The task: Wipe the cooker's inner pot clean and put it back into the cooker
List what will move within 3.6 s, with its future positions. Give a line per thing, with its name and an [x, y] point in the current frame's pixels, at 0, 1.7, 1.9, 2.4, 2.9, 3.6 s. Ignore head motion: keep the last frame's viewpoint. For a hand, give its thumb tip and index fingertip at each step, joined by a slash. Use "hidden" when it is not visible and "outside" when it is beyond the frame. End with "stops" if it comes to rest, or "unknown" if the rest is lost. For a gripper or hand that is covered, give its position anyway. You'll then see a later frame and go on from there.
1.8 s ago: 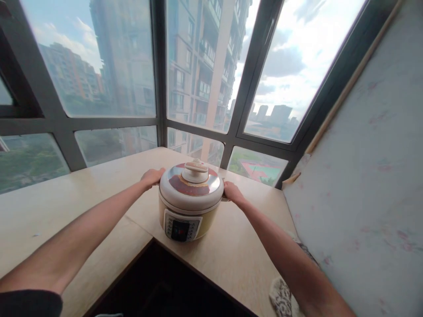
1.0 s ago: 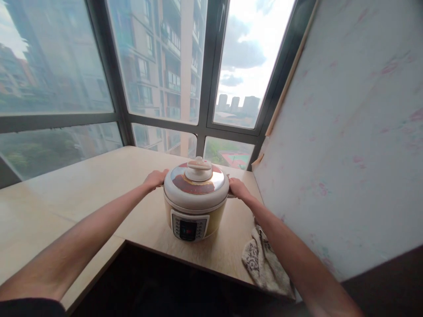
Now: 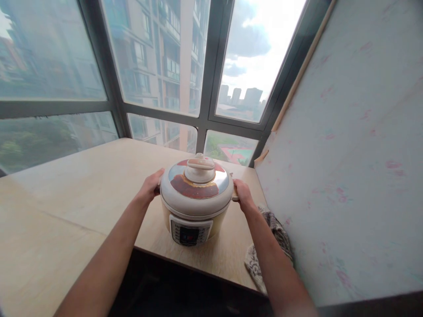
right hand: [233, 181]/[230, 184] [236, 180]/[230, 181] [236, 180]/[230, 180] [237, 181]/[231, 181] [233, 163]/[234, 163] [188, 169]/[187, 163]

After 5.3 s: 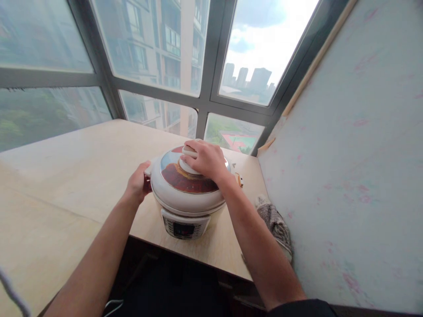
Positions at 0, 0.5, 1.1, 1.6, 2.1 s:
right hand: [183, 156]/[185, 147] [183, 154]/[188, 149] [184, 152]/[192, 149] stops

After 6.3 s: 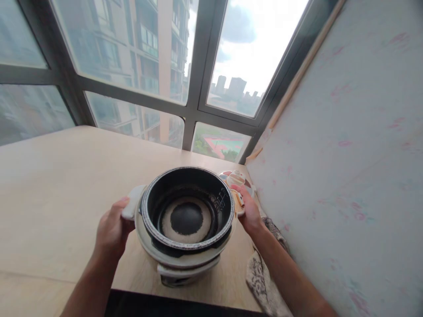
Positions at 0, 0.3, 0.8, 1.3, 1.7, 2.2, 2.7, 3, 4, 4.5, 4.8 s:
electric pressure cooker body: [185, 247] [176, 257] [130, 241] [127, 245] [117, 218] stops
black inner pot: [188, 210] [178, 214] [131, 204] [126, 203] [129, 201] [125, 204] [114, 191] [136, 172] [247, 238] [236, 234] [234, 233]
left hand: [133, 200]/[127, 210] [113, 210]/[106, 222] [65, 193]/[58, 201] [9, 230]/[15, 229] [55, 218]/[50, 203] [74, 220]/[48, 205] [33, 209]/outside unknown
right hand: [240, 183]/[232, 185] [227, 188]/[224, 187] [194, 187]/[191, 186] [187, 187]/[182, 184] [185, 190]/[179, 184] [170, 187]/[178, 196] [179, 160]/[179, 157] [228, 154]/[221, 133] [277, 256]/[278, 231] [262, 250]/[267, 228] [259, 248]/[265, 229]

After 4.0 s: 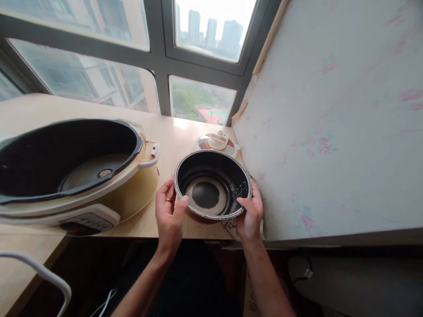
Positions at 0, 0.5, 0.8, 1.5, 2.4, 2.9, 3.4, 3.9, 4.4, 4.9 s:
black inner pot: [212, 185] [205, 184] [204, 184] [201, 184] [200, 186] [199, 188] [201, 185] stops
beige patterned cloth: [256, 211] [256, 211] [256, 211] [240, 216] [257, 203] [219, 154] [210, 200] [208, 188] [207, 184] [202, 199]
left hand: [186, 195]/[173, 181] [178, 194]/[168, 183] [180, 194]/[170, 183] [183, 198]/[175, 183] [184, 198]/[177, 183] [182, 198]/[177, 183] [182, 200]/[177, 185] [182, 199]/[177, 185] [181, 199]/[181, 192] [180, 200]/[179, 188]
right hand: [239, 197]/[246, 177] [229, 194]/[239, 178] [226, 194]/[237, 179] [231, 194]/[242, 178] [268, 180]/[268, 182] [230, 139]/[233, 134] [203, 206]/[193, 207] [206, 186]/[208, 191] [209, 189]/[208, 193] [202, 207]/[192, 189]

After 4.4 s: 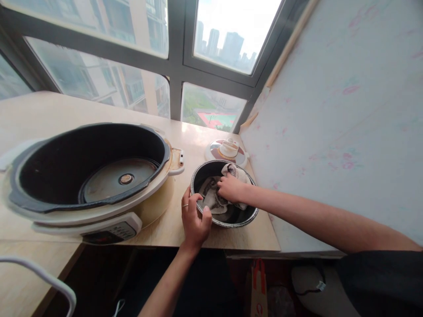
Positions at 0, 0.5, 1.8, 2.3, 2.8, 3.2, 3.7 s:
beige patterned cloth: [223, 191] [223, 207] hidden [225, 205] [218, 187] [221, 205] [223, 210]
left hand: [204, 207]/[203, 200] [203, 208]/[202, 196] [203, 207]/[197, 187] [203, 208]/[196, 189] stops
right hand: [225, 197]/[224, 201] [226, 216]/[209, 196] unknown

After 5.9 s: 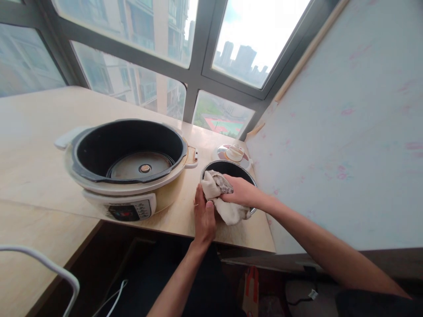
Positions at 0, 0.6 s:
beige patterned cloth: [223, 196] [237, 171]
right hand: [220, 197]/[219, 187] [246, 170]/[236, 163]

